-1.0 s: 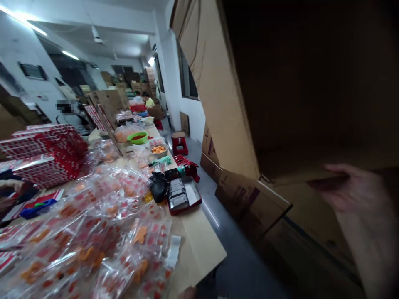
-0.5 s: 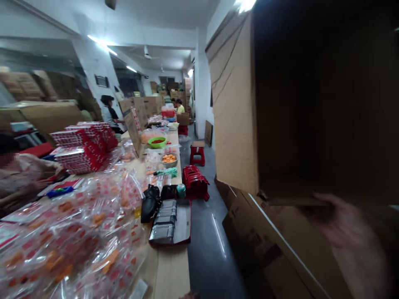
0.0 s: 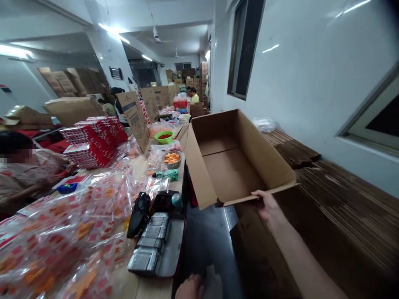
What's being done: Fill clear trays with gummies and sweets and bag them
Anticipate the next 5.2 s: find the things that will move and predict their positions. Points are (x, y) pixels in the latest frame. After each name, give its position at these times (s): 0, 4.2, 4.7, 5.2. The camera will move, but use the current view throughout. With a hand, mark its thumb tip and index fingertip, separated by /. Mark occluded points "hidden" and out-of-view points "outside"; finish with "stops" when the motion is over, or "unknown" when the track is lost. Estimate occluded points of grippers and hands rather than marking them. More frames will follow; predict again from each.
open brown cardboard box: (237, 158) (193, 142) stops

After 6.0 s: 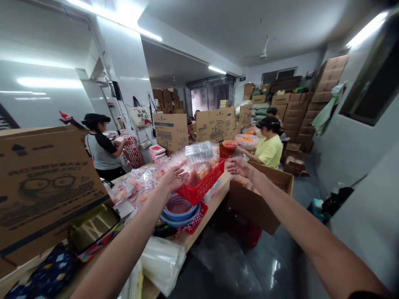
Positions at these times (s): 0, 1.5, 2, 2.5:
thick stack of clear plastic trays: (199, 153) hidden outside hidden

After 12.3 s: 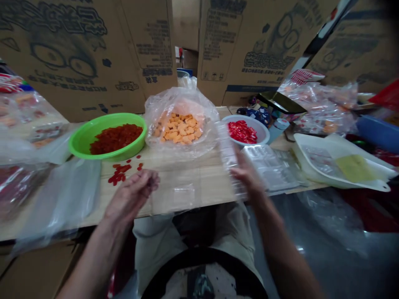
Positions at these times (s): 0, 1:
single clear plastic tray: (176, 186) (185, 181)
left hand: (154, 176)/(152, 180) (188, 199)/(181, 182)

